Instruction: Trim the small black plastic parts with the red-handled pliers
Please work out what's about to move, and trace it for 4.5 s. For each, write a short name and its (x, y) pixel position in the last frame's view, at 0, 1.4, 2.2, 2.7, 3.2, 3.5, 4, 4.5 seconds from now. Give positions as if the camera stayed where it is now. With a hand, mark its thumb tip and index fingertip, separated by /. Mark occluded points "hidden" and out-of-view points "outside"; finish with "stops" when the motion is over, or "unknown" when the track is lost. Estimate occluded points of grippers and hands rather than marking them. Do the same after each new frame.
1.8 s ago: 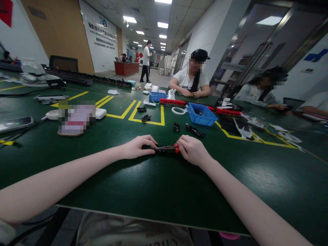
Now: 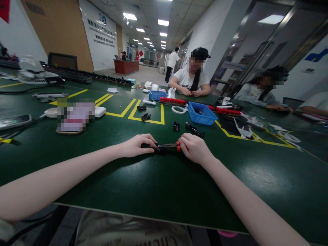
red-handled needle-nose pliers: (176, 146) (171, 149) stops
left hand: (154, 152)/(158, 150) (155, 156)/(156, 149) (157, 151)/(158, 146) (157, 152)/(163, 142) (156, 153)/(163, 142) (155, 152)/(164, 142) (154, 153)/(162, 143) (156, 147)/(158, 147)
right hand: (179, 141)/(179, 145) (170, 153)/(174, 146) (168, 152)/(173, 147) (169, 151)/(173, 147) (168, 152)/(173, 151) (167, 154)/(172, 152) (168, 154)/(173, 151) (167, 151)/(172, 147)

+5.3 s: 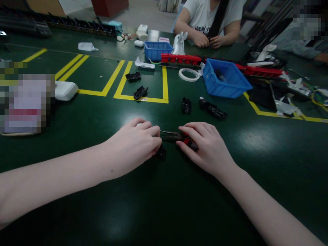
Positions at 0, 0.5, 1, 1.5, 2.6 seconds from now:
small black plastic part: (160, 152) (158, 147) (158, 145) (157, 141) (144, 138)
left hand: (155, 149)/(154, 149) (152, 144)/(153, 143) (151, 146)/(152, 144) (151, 143)/(152, 142) (144, 143)/(155, 133)
right hand: (179, 142)/(179, 129) (180, 145)/(183, 129) (182, 146)/(185, 127) (183, 145)/(184, 124) (154, 139)/(154, 143)

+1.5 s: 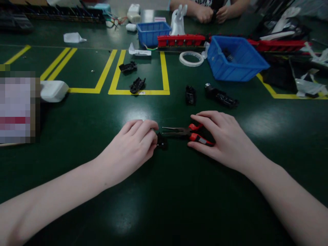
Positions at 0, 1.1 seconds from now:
red-handled needle-nose pliers: (189, 133) (195, 131)
small black plastic part: (160, 140) (145, 137)
left hand: (154, 142)/(154, 141) (146, 142)/(157, 130)
right hand: (190, 141)/(190, 118) (156, 139)/(157, 142)

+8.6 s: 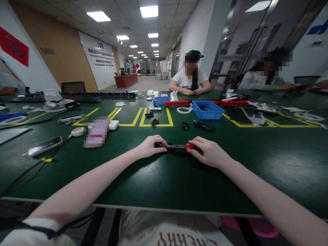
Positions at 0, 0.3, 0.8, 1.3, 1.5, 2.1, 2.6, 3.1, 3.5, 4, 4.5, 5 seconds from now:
small black plastic part: (165, 146) (166, 146) (166, 148) (166, 148) (167, 148) (166, 151) (166, 150) (167, 150) (168, 152) (168, 152) (163, 149) (165, 150)
right hand: (189, 149)/(188, 144) (192, 146)/(191, 146) (191, 144)/(190, 147) (192, 143)/(190, 147) (189, 145)/(188, 148) (191, 143)/(189, 146) (189, 144)/(188, 148) (190, 144)/(188, 148) (190, 144)/(189, 148) (192, 144)/(189, 148) stops

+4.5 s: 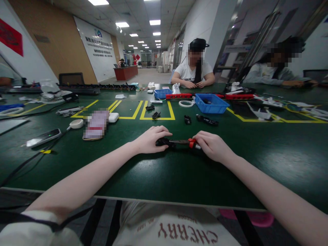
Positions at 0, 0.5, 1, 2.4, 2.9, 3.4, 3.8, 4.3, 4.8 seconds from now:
left hand: (167, 147)/(174, 136) (168, 148)/(168, 146) (171, 148)/(169, 145) (172, 144)/(173, 143) (171, 145)/(172, 145) stops

